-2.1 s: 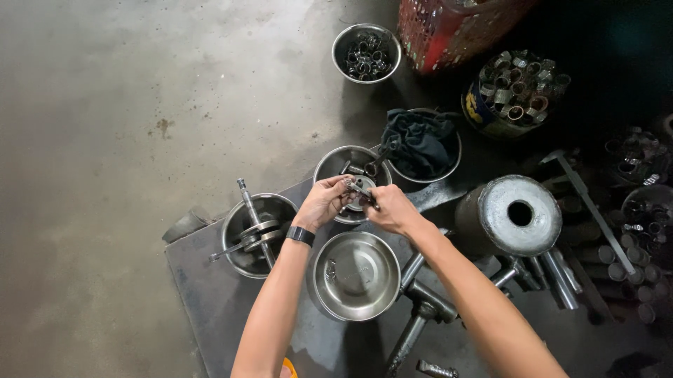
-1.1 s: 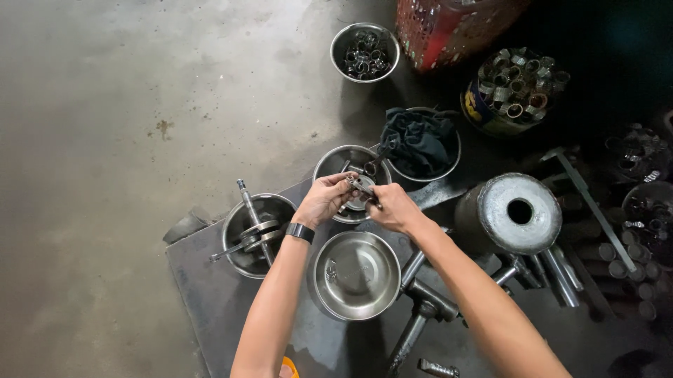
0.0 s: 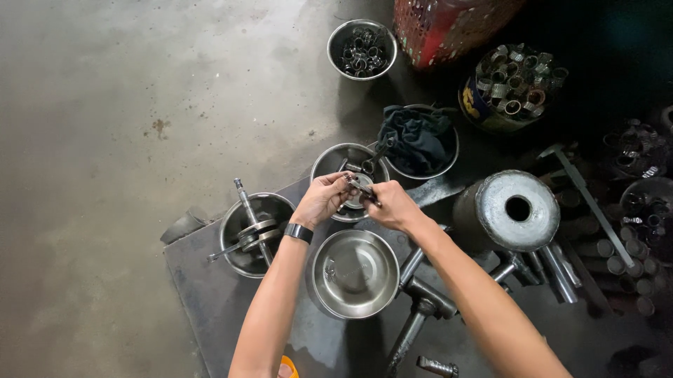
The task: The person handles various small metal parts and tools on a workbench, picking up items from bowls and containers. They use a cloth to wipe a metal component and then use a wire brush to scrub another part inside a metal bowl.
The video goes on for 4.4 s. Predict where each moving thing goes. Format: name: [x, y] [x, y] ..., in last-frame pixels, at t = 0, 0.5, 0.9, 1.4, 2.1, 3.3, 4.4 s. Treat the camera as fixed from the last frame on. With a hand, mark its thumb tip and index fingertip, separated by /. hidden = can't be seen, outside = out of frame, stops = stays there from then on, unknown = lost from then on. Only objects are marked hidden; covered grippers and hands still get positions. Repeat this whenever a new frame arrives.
small metal needle bearing: [350, 180] [334, 173] [334, 171] [328, 175] [319, 183] hidden hidden
dark-handled metal pliers: [368, 192] [399, 171] [421, 215] [415, 211] [406, 204] stops
left hand: [342, 179]/[352, 175] [331, 169]/[335, 167] [335, 169]/[334, 167] [318, 168]/[321, 170] [311, 186]/[313, 175] unknown
right hand: [365, 202]/[367, 200] [400, 179]/[399, 176] [422, 225]/[431, 222] [381, 210]/[381, 201] [359, 225]/[364, 207] outside unknown

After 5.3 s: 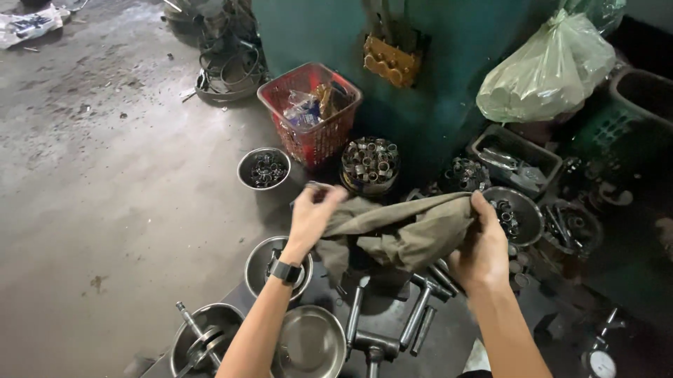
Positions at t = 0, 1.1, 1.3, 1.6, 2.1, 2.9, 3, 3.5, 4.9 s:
olive-brown cloth: [397, 231] [392, 253] [386, 252] [390, 251] [387, 249] [394, 264] [374, 268] [439, 229] [377, 257]
left hand: [335, 194]/[335, 192] [384, 231]/[385, 230] [377, 225]/[382, 224] [387, 231]/[390, 230] [383, 225]/[387, 226] [372, 204]/[370, 185] [378, 213]/[387, 198] [427, 260]/[418, 229] [388, 217]/[386, 211]
right hand: [477, 198]/[457, 196] [404, 219]/[393, 218] [393, 229]/[386, 224] [395, 227]/[393, 220] [405, 224]/[398, 218] [412, 217]/[402, 215] [402, 219]/[396, 212] [473, 195]/[468, 194] [410, 211]/[404, 213]

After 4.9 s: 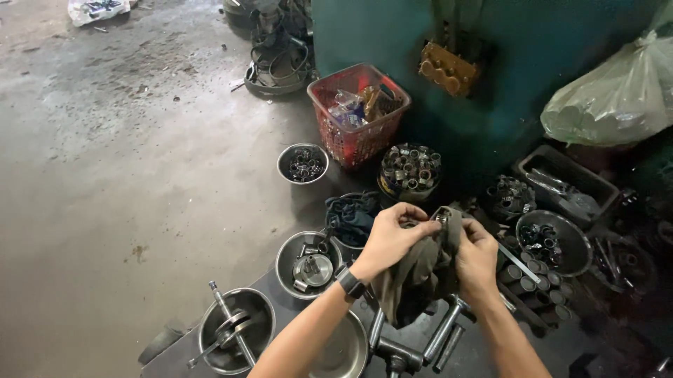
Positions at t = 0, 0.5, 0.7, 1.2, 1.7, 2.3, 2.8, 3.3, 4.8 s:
small metal needle bearing: [440, 219] [443, 225] [433, 218] [448, 225] [435, 221] [441, 227] [386, 188] [417, 233] [428, 233]
olive-brown cloth: [421, 265] [426, 271] [419, 267] [427, 269] [422, 274] [432, 272] [435, 249] [404, 263] [412, 272]
left hand: [435, 226]/[432, 220] [435, 229]/[437, 225] [429, 223]/[433, 223] [438, 231]/[442, 229] [433, 226]/[440, 227] [436, 233]/[439, 234] [382, 198]/[388, 198] [416, 241]/[419, 237] [424, 239]/[424, 235]
right hand: [455, 223]/[448, 224] [454, 225]/[437, 227] [441, 231]/[430, 226] [459, 224]/[443, 225] [447, 227]/[437, 226] [453, 228]/[442, 228] [497, 226]/[475, 218] [426, 245]/[431, 230] [435, 239]/[432, 228]

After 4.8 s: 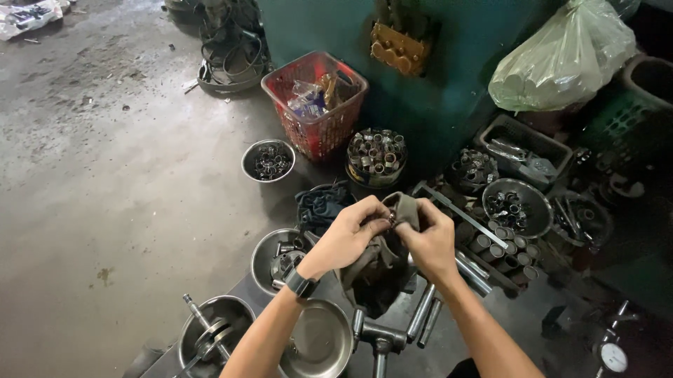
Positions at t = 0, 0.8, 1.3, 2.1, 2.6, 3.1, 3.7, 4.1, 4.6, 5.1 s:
small metal needle bearing: [391, 216] [389, 212] [392, 214] [392, 210] [373, 189] [394, 200] [401, 202] [399, 195] hidden hidden
olive-brown cloth: [381, 257] [378, 258] [380, 256] [381, 259] [385, 240] [391, 252] [399, 249] [400, 243] [392, 254] [390, 247]
left hand: [387, 223]/[387, 219] [387, 221]/[388, 217] [388, 220]/[389, 215] [391, 220]/[393, 213] [366, 185]/[369, 182] [391, 214]/[392, 188] [396, 213]/[394, 193] [395, 207]/[397, 197] [385, 199]/[390, 198] [389, 210]/[391, 198]
right hand: [400, 221]/[396, 211] [400, 219]/[401, 209] [403, 219]/[401, 207] [406, 217]/[408, 204] [419, 219]/[419, 190] [415, 208]/[414, 190] [422, 207]/[420, 197] [421, 206]/[421, 189] [411, 217]/[418, 186] [411, 217]/[419, 190]

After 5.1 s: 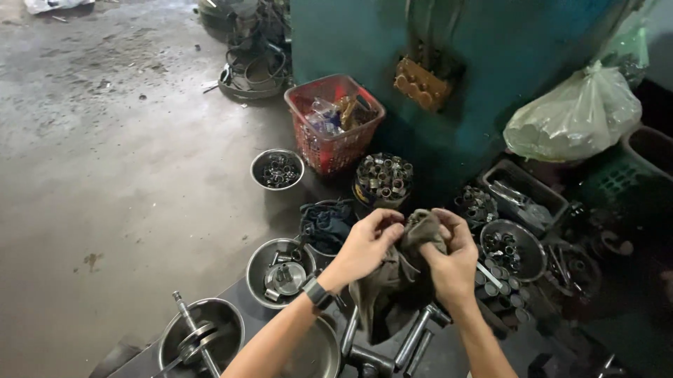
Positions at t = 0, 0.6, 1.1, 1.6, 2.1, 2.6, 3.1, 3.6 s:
small metal needle bearing: hidden [395, 217] [406, 226] [412, 222] [392, 217] [348, 187] [347, 226] hidden
olive-brown cloth: [397, 268] [399, 266] [395, 282] [399, 271] [387, 278] [373, 268] [421, 222] [389, 233]
left hand: [401, 230]/[404, 219] [391, 230]/[398, 211] [403, 235]/[405, 215] [407, 237]/[406, 226] [392, 224]/[399, 227] [348, 195]/[354, 197] [340, 212]/[355, 225] [379, 234]/[384, 223]
right hand: [421, 241]/[431, 215] [427, 230]/[413, 228] [413, 233]/[400, 233] [422, 228]/[412, 224] [404, 234]/[400, 227] [381, 278]/[376, 234] [431, 225]/[437, 210] [399, 256]/[413, 205]

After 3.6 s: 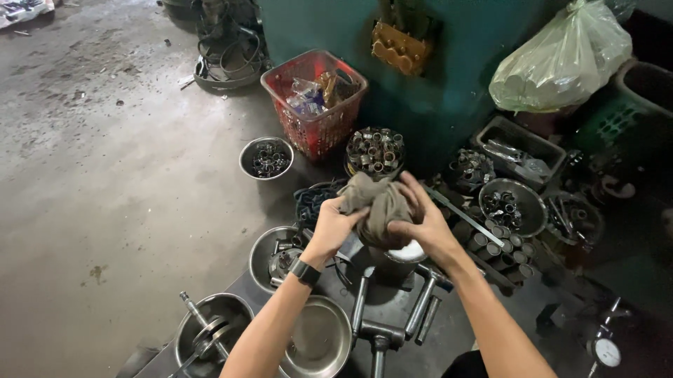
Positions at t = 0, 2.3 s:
left hand: [369, 211]/[373, 199] [279, 330]/[277, 337]

